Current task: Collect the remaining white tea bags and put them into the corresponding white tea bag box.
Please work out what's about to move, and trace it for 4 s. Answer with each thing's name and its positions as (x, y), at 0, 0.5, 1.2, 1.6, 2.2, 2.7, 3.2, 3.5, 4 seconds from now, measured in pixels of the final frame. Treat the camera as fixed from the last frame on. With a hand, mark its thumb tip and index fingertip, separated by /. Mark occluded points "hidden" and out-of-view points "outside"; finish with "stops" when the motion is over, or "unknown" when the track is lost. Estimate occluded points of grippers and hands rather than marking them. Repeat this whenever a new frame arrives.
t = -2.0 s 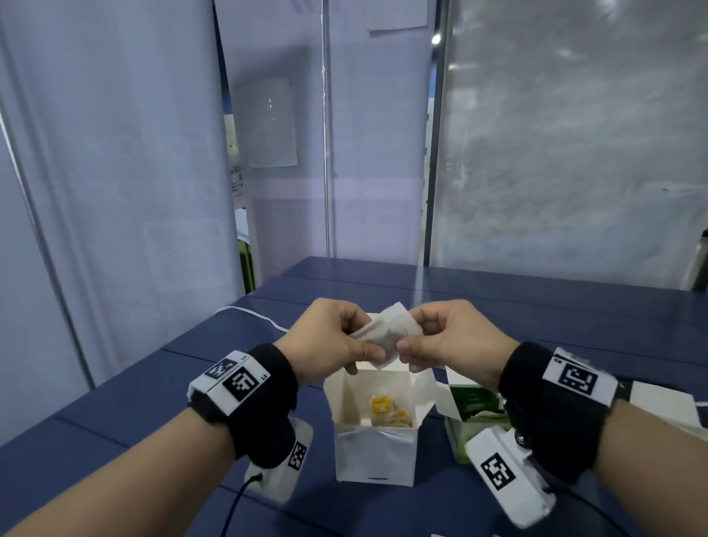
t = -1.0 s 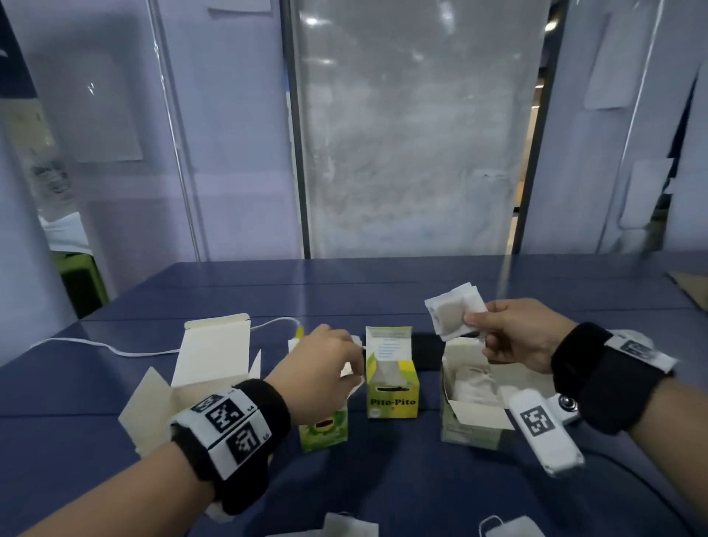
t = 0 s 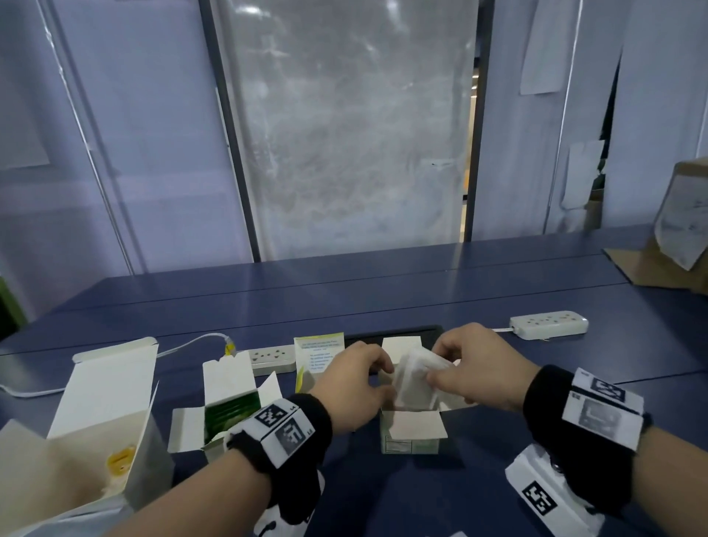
small bunch of white tea bags: (418, 379) (413, 389) (411, 405) (418, 411) (429, 400) (399, 392) (389, 393) (385, 392) (381, 390)
white Sambong tea box: (413, 421) (411, 423) (414, 433) (421, 436) (422, 439) (399, 431) (389, 428) (384, 427) (381, 422)
left hand: (395, 381)/(395, 369) (382, 387)/(391, 390) (387, 392)/(399, 401) (393, 394)/(402, 402) (398, 392)/(404, 403) (371, 389)/(375, 397) (371, 391)/(354, 396) (376, 387)/(357, 407) (360, 391)/(344, 411)
right hand: (426, 375)/(433, 377) (428, 393)/(428, 391) (439, 408)/(450, 412) (438, 418)/(455, 428) (439, 381)/(440, 392) (420, 367)/(407, 374) (393, 358)/(376, 372) (399, 378)/(393, 384) (383, 345)/(367, 356)

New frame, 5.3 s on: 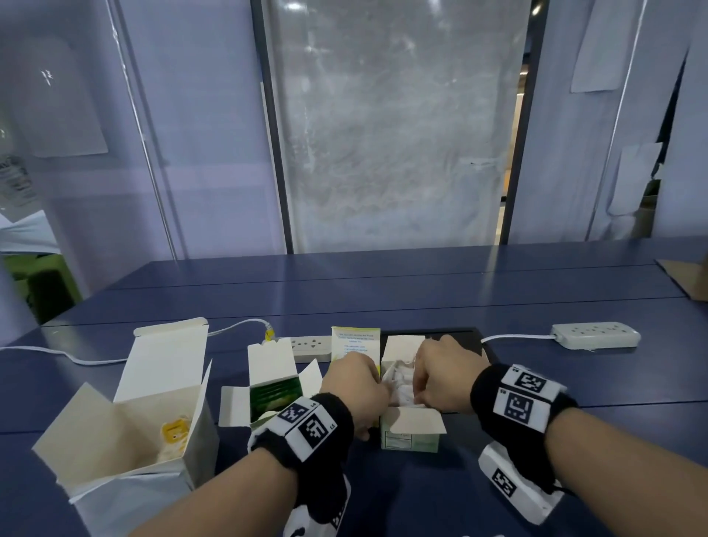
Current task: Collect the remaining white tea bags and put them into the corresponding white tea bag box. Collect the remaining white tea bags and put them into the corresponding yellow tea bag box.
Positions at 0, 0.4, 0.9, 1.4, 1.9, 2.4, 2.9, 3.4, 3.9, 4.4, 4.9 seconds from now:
small bunch of white tea bags: (400, 383) (402, 387) (409, 388) (416, 391) (416, 391) (416, 391) hidden hidden hidden hidden hidden
left hand: (383, 385)/(379, 392) (391, 394)/(386, 395) (378, 392)/(394, 403) (369, 397)/(390, 395) outside outside outside outside outside outside outside
right hand: (411, 397)/(417, 400) (421, 389)/(416, 389) (426, 401)/(413, 410) (495, 405)/(463, 398) outside outside outside outside outside outside outside

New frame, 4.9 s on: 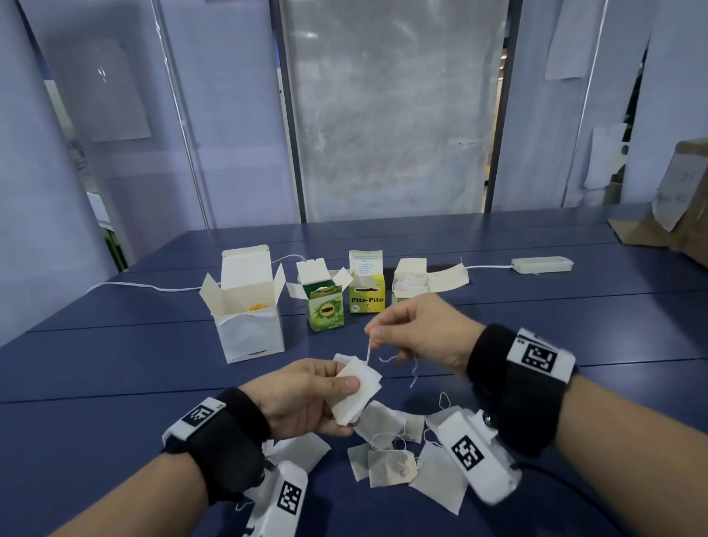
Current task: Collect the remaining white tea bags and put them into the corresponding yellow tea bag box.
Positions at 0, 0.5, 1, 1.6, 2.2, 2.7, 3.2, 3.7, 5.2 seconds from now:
white tea bag with string: (355, 390) (303, 363) (259, 355) (329, 356) (315, 364) (335, 396) (283, 396) (203, 357) (257, 380)
white tea bag with string: (379, 423) (379, 423) (378, 422) (371, 387) (373, 393) (340, 396) (285, 393) hidden hidden
white tea bag with string: (302, 451) (302, 451) (302, 451) (302, 451) (302, 451) (302, 451) (302, 451) (300, 453) (255, 378)
left hand: (362, 383)/(374, 385) (304, 351)/(318, 363) (254, 360)/(271, 356) (324, 361)/(345, 352) (311, 374)/(330, 361) (335, 391)/(350, 389) (276, 394)/(296, 398) (194, 355)/(216, 356) (257, 373)/(277, 375)
right hand: (368, 334)/(366, 336) (402, 361)/(402, 354) (379, 418)/(378, 402) (367, 382)/(376, 376) (375, 375)/(368, 375) (326, 374)/(331, 351) (357, 372)/(350, 368) (299, 441)/(295, 420) (274, 362)/(282, 360)

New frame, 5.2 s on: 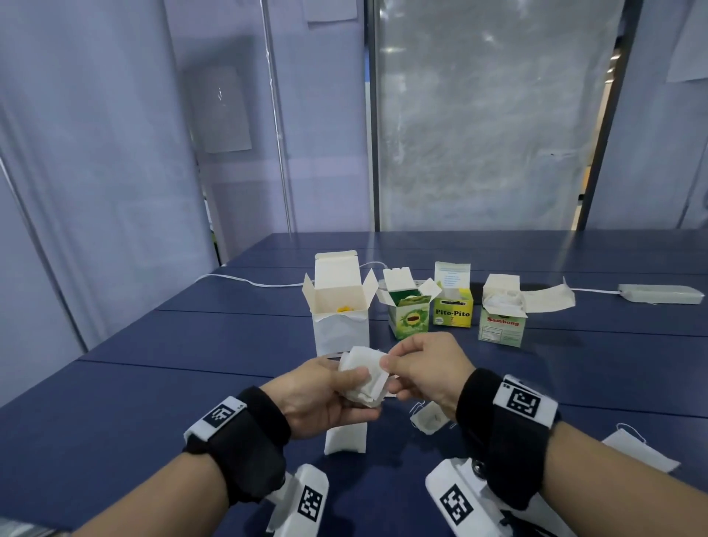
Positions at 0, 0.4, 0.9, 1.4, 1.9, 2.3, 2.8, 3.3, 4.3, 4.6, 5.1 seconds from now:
white tea bag with string: (364, 376) (309, 362) (282, 363) (331, 392) (383, 386) (390, 387) (435, 351) (457, 368) (457, 393) (431, 345) (449, 358)
white tea bag with string: (364, 374) (306, 359) hidden hidden hidden hidden hidden hidden hidden hidden hidden
white tea bag with string: (345, 438) (345, 438) (365, 452) (398, 393) (397, 379) (389, 382) hidden hidden hidden hidden hidden
white tea bag with string: hidden hidden hidden hidden hidden hidden (577, 465) (582, 460) (472, 381) (441, 339) (463, 345)
left hand: (369, 370)/(385, 375) (308, 358)/(323, 363) (284, 362)/(299, 368) (331, 392)/(344, 399) (372, 348)/(406, 384) (392, 382)/(405, 392) (438, 346)/(450, 354) (463, 364)/(475, 378) (459, 386)/(479, 401) (432, 345)/(450, 351) (444, 353)/(457, 369)
right hand: (381, 363)/(389, 361) (362, 393)/(367, 391) (372, 454)/(375, 433) (412, 384)/(409, 388) (418, 371)/(416, 375) (440, 372)/(436, 377) (590, 481)/(569, 446) (573, 446)/(567, 438) (481, 384)/(484, 382) (512, 409)/(498, 373) (472, 369)/(467, 362)

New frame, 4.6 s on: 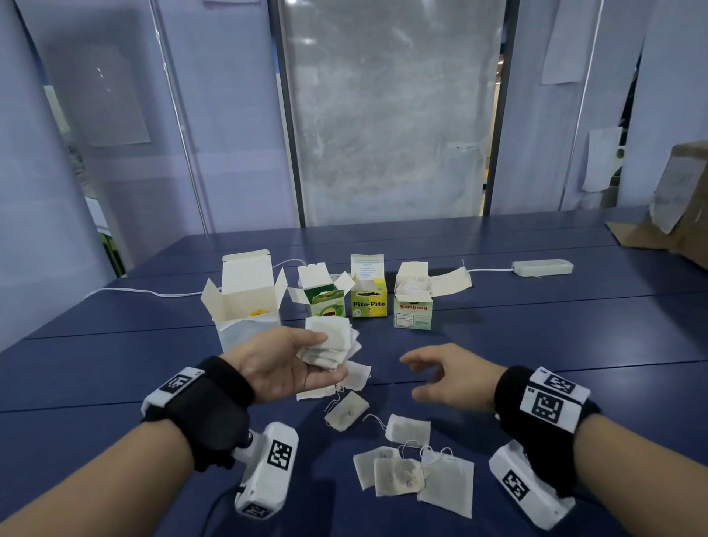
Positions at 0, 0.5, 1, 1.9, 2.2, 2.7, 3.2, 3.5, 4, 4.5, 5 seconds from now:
yellow Pito-Pito tea box: (368, 296) (368, 296) (368, 296) (368, 296) (368, 296) (368, 296) (368, 296) (368, 296) (369, 292) (366, 312) (387, 337)
white tea bag with string: (329, 342) (339, 354) (299, 311) (324, 259) (358, 254) (405, 252) (431, 219) (397, 212) (313, 224) (320, 251) (360, 284)
white tea bag with string: (329, 337) (339, 343) (299, 303) hidden hidden hidden hidden hidden hidden hidden hidden
left hand: (329, 342)/(348, 345) (333, 350)/(349, 364) (291, 309)/(309, 322) (322, 252)/(326, 258) (350, 240)/(353, 253) (399, 223)/(394, 248) (431, 219)/(435, 224) (394, 213)/(398, 214) (310, 227)/(316, 226) (319, 250)/(330, 250) (360, 281)/(378, 281)
right hand: (409, 392)/(398, 358) (368, 360)/(363, 354) (388, 363)/(383, 364) (331, 265)/(328, 262) (359, 259)/(352, 258) (401, 251)/(393, 256) (427, 224)/(421, 223) (417, 236)/(415, 236) (385, 273)/(366, 273) (371, 303)/(374, 301) (389, 350)/(391, 349)

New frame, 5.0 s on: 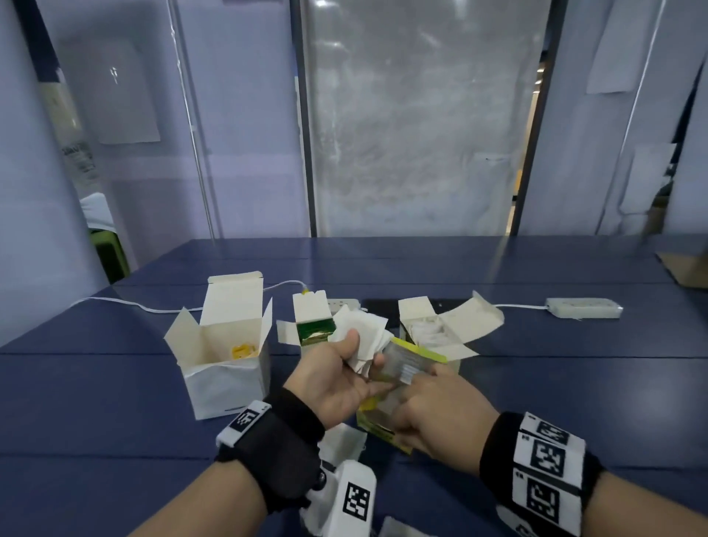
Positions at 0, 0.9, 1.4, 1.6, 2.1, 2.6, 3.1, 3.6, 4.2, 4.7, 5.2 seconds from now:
yellow Pito-Pito tea box: (389, 407) (413, 462) (408, 474) (438, 510) (438, 510) (438, 510) (436, 511) (422, 501) (437, 518) (446, 529) (444, 522)
white tea bag with string: (360, 335) (374, 374) (393, 373) (404, 373) (420, 371) (426, 377) (434, 470) (429, 477) (433, 496) (433, 485) (436, 479)
left hand: (361, 331)/(382, 332) (372, 375)/(374, 368) (387, 367)/(384, 349) (398, 370)/(394, 346) (410, 365)/(408, 358) (417, 379)/(416, 348) (385, 461)/(388, 440) (377, 446)/(385, 433) (383, 454)/(395, 440) (398, 458)/(407, 445) (399, 447)/(414, 437)
right hand: (391, 428)/(395, 421) (420, 456)/(439, 403) (437, 417)/(441, 383) (426, 370)/(426, 353) (424, 373)/(432, 383) (433, 385)/(429, 378) (453, 447)/(429, 445) (460, 452)/(437, 460) (415, 469)/(401, 461) (446, 509)/(399, 408) (443, 496)/(436, 393)

